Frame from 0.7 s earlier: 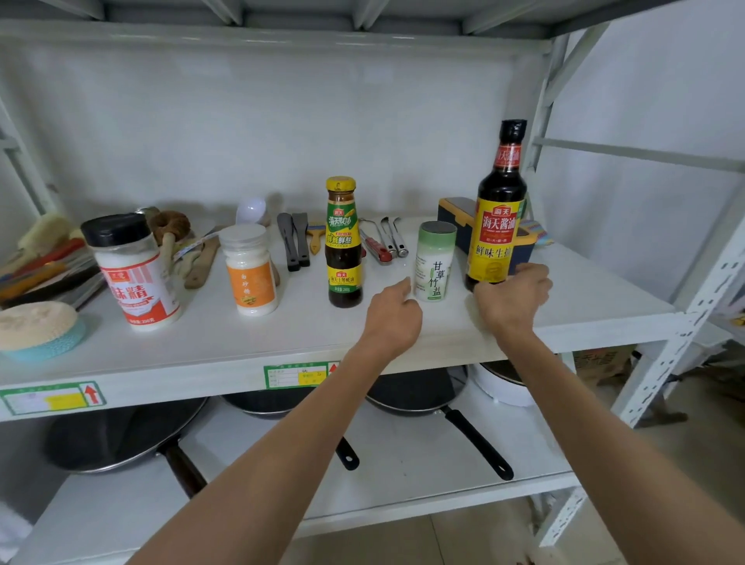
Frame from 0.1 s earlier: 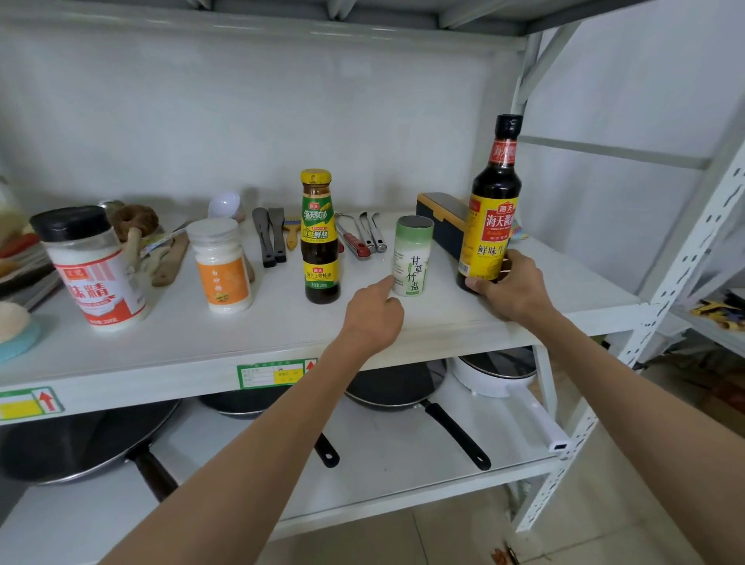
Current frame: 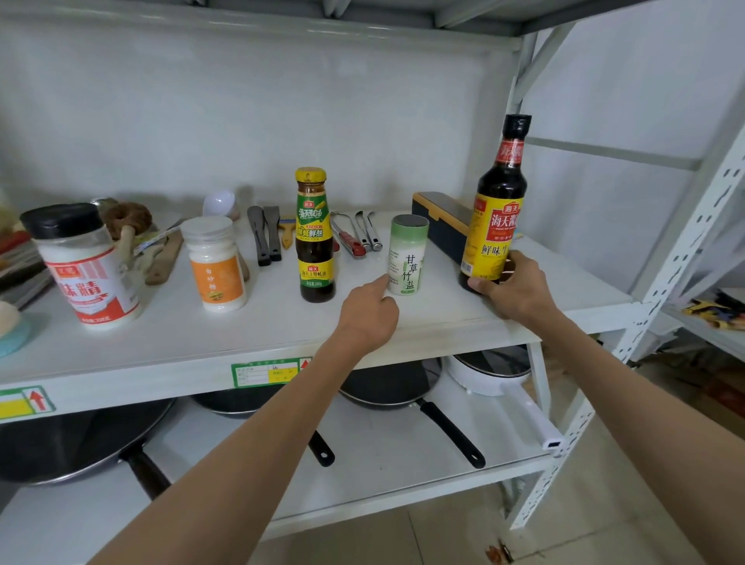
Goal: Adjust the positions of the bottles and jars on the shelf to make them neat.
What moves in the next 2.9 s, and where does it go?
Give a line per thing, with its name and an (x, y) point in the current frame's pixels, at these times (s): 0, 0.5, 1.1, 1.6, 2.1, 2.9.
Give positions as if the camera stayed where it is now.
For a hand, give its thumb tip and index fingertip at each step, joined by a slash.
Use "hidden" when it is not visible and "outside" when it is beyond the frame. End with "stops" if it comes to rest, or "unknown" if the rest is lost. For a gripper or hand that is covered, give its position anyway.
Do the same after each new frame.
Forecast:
tall dark soy sauce bottle with yellow and red label: (496, 212) (518, 209) (515, 209) (508, 208) (499, 208) (495, 208)
right hand: (468, 277)/(493, 255) (489, 279)/(508, 262) (490, 282)/(509, 262) (482, 280)/(505, 259) (475, 280)/(500, 259) (471, 280)/(496, 259)

